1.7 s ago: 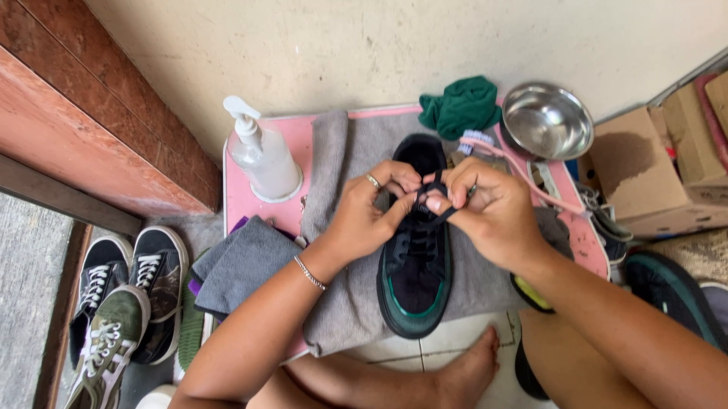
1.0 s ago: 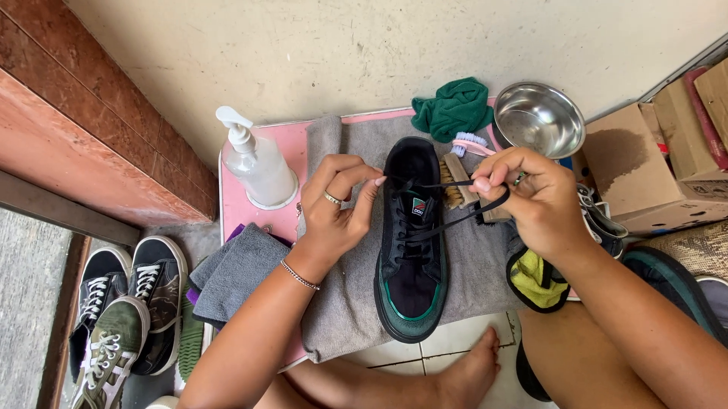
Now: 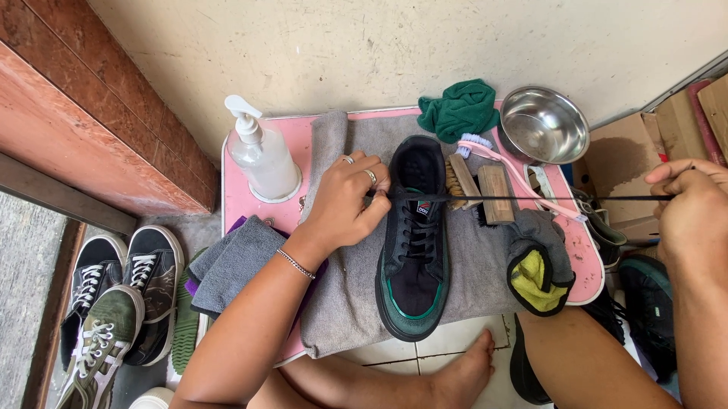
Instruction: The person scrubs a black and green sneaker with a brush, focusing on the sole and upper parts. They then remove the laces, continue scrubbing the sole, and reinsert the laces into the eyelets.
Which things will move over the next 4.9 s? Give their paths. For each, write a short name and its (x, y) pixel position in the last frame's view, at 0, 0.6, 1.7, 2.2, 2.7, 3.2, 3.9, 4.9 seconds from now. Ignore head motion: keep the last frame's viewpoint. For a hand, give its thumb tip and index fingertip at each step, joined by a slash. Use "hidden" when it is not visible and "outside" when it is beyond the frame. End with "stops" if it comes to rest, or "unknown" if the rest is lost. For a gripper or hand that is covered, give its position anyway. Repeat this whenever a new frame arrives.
left hand: (382, 195)/(379, 196) (397, 192)/(390, 197) (418, 192)/(432, 186) (428, 197)/(421, 193) (426, 203)/(429, 200) (403, 183)/(429, 174) (377, 180)/(395, 193) (397, 194)/(419, 177)
right hand: (668, 189)/(647, 185) (492, 210)/(482, 180) (455, 197)/(439, 189) (439, 194)/(432, 185) (445, 199)/(431, 201) (448, 197)/(451, 208) (471, 229)/(481, 232) (488, 219)/(475, 194)

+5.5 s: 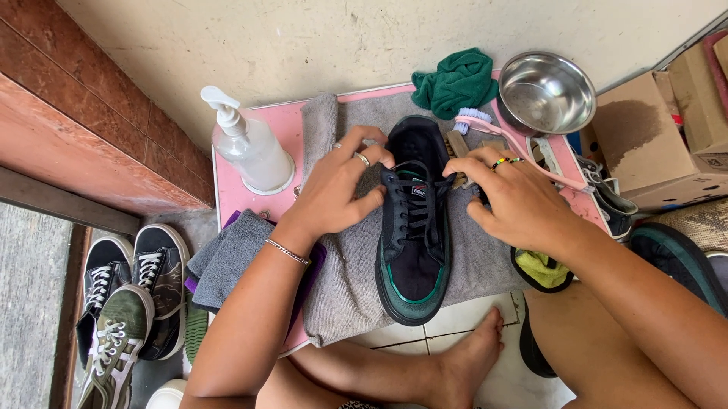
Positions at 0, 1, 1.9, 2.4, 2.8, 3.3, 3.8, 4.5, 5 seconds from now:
black and green sneaker: (415, 222) (453, 162) (376, 173) (390, 179) (387, 177) (387, 177) (409, 197) (328, 188) (400, 184)
black and green sneaker: (677, 264) (677, 264) (677, 264) (677, 264) (677, 264) (677, 264) (677, 264) (678, 240) (727, 253)
left hand: (385, 191)/(390, 168) (354, 165)/(400, 124) (300, 135)/(342, 125) (321, 130)/(361, 139) (331, 139)/(360, 148) (312, 122)/(351, 128) (327, 153)/(377, 149) (292, 123)/(310, 124) (373, 115)/(378, 132)
right hand: (478, 201)/(448, 167) (503, 170)/(526, 149) (431, 239)/(427, 221) (427, 222)/(443, 220) (440, 221)/(442, 219) (451, 211)/(472, 179) (500, 247)/(495, 230) (680, 295)/outside outside

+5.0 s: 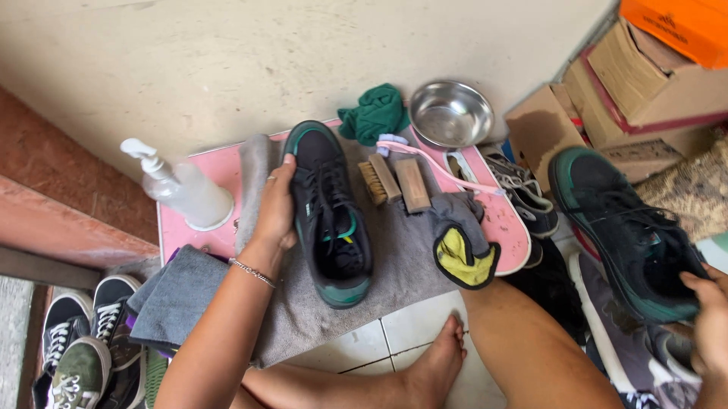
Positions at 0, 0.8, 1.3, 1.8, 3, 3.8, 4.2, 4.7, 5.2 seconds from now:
black and green sneaker: (329, 214) (453, 227) (550, 237) stops
black and green sneaker: (628, 236) (412, 146) (327, 185) (325, 196) (315, 214) (303, 214) (305, 217) (300, 217) (309, 214)
left hand: (289, 157)/(298, 170) (392, 160)/(416, 160) (295, 161)/(327, 160) (298, 171)/(335, 173) (300, 192)/(298, 180) (238, 179)/(234, 171) (309, 221)/(302, 214) (264, 208)/(262, 206) (265, 178)/(252, 159)
right hand: (689, 278)/(697, 263) (510, 192)/(466, 183) (353, 246)/(357, 226) (351, 203)/(342, 198) (398, 166)/(392, 169) (486, 131)/(485, 105) (336, 218)/(326, 188) (379, 190)/(380, 196) (455, 169)/(453, 154)

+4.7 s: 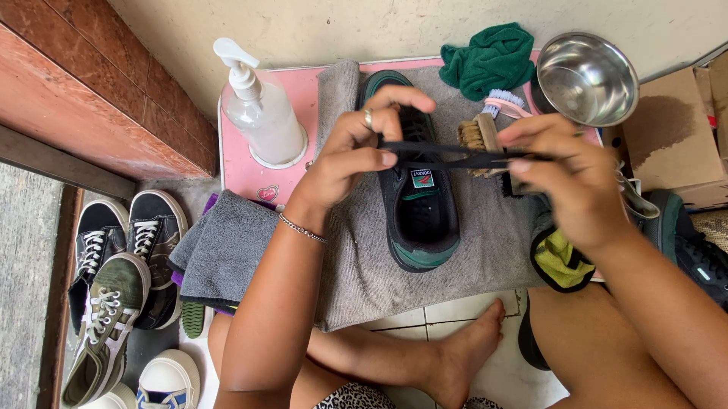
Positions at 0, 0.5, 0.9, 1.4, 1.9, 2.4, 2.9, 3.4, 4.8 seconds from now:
black and green sneaker: (413, 176) (409, 171) (412, 172) (414, 172) (418, 176) (467, 105) (526, 103) (576, 111) (589, 117)
left hand: (390, 161)/(383, 157) (375, 118)/(368, 89) (390, 116)/(384, 112) (386, 126)/(387, 95) (382, 115)/(376, 89) (425, 177)/(445, 124) (434, 196)/(434, 85) (335, 104)/(359, 43) (415, 139)/(439, 145)
right hand: (522, 165)/(520, 172) (618, 157)/(621, 136) (467, 205)/(464, 174) (434, 206)/(446, 187) (436, 175)/(440, 170) (538, 144)/(536, 133) (545, 181)/(605, 99) (634, 156)/(726, 74) (673, 123)/(680, 73)

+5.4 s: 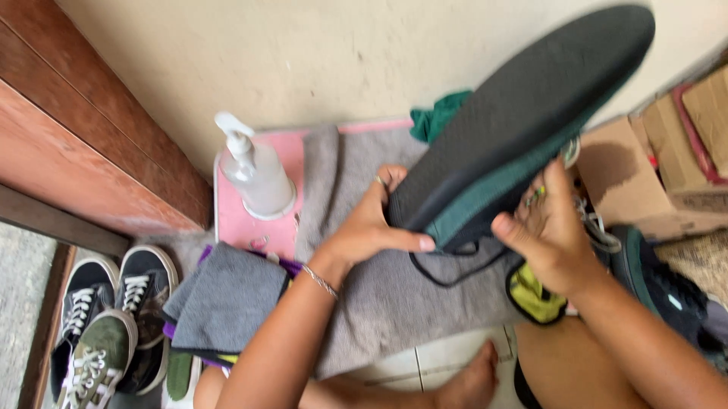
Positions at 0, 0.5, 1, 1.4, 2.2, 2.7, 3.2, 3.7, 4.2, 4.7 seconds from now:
black and green sneaker: (518, 134) (502, 173) (405, 244) (397, 242) (398, 244) (391, 247) (393, 247) (400, 246) (415, 286) (399, 288)
wooden brush with black bristles: (478, 208) (478, 208) (478, 208) (478, 208) (478, 208) (465, 190) (461, 198) (359, 301) (288, 182) (353, 231)
left hand: (429, 241)/(409, 185) (412, 218)/(422, 199) (338, 164)/(389, 161) (322, 158)/(386, 159) (331, 151)/(388, 157) (330, 147)/(386, 157) (331, 153)/(390, 157) (341, 157)/(403, 158) (388, 175)/(426, 178) (396, 174)/(440, 183)
right hand: (499, 214)/(525, 131) (492, 223)/(508, 153) (423, 263)/(408, 205) (511, 203)/(503, 182) (506, 215)/(506, 191) (474, 232)/(455, 168) (493, 235)/(464, 164) (413, 322)/(398, 267) (390, 217)/(395, 145) (399, 278)/(399, 209)

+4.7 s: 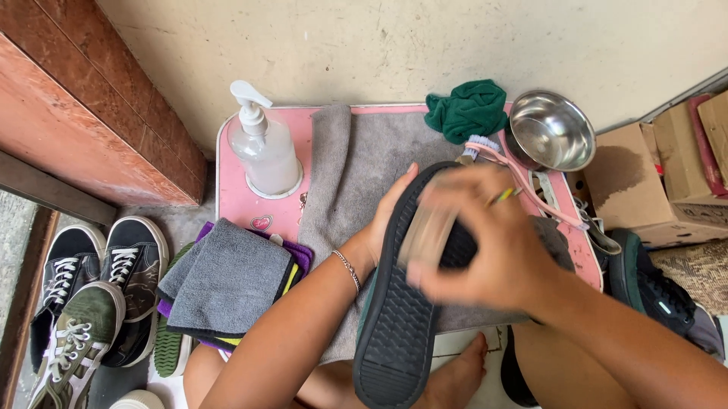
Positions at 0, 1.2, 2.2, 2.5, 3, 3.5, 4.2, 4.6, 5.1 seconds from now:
black and green sneaker: (409, 284) (428, 289) (427, 281) (424, 281) (420, 273) (442, 280) (442, 281) (427, 291) (428, 285)
wooden brush with black bristles: (428, 236) (471, 157) (495, 178) (482, 195) (472, 210) (489, 189) (478, 183) (450, 220) (456, 194)
left hand: (417, 167)/(461, 180) (425, 173)/(463, 196) (419, 169)/(464, 191) (413, 166)/(460, 188) (407, 161)/(454, 182) (432, 175)/(473, 183) (432, 182)/(468, 193) (425, 178)/(468, 190) (423, 178)/(463, 198)
right hand: (419, 277)/(427, 205) (441, 201)/(464, 144) (464, 221)/(492, 158) (473, 248)/(476, 179) (458, 262)/(469, 191) (481, 234)/(490, 162) (469, 220)/(481, 156) (441, 255)/(450, 186) (441, 240)/(454, 175)

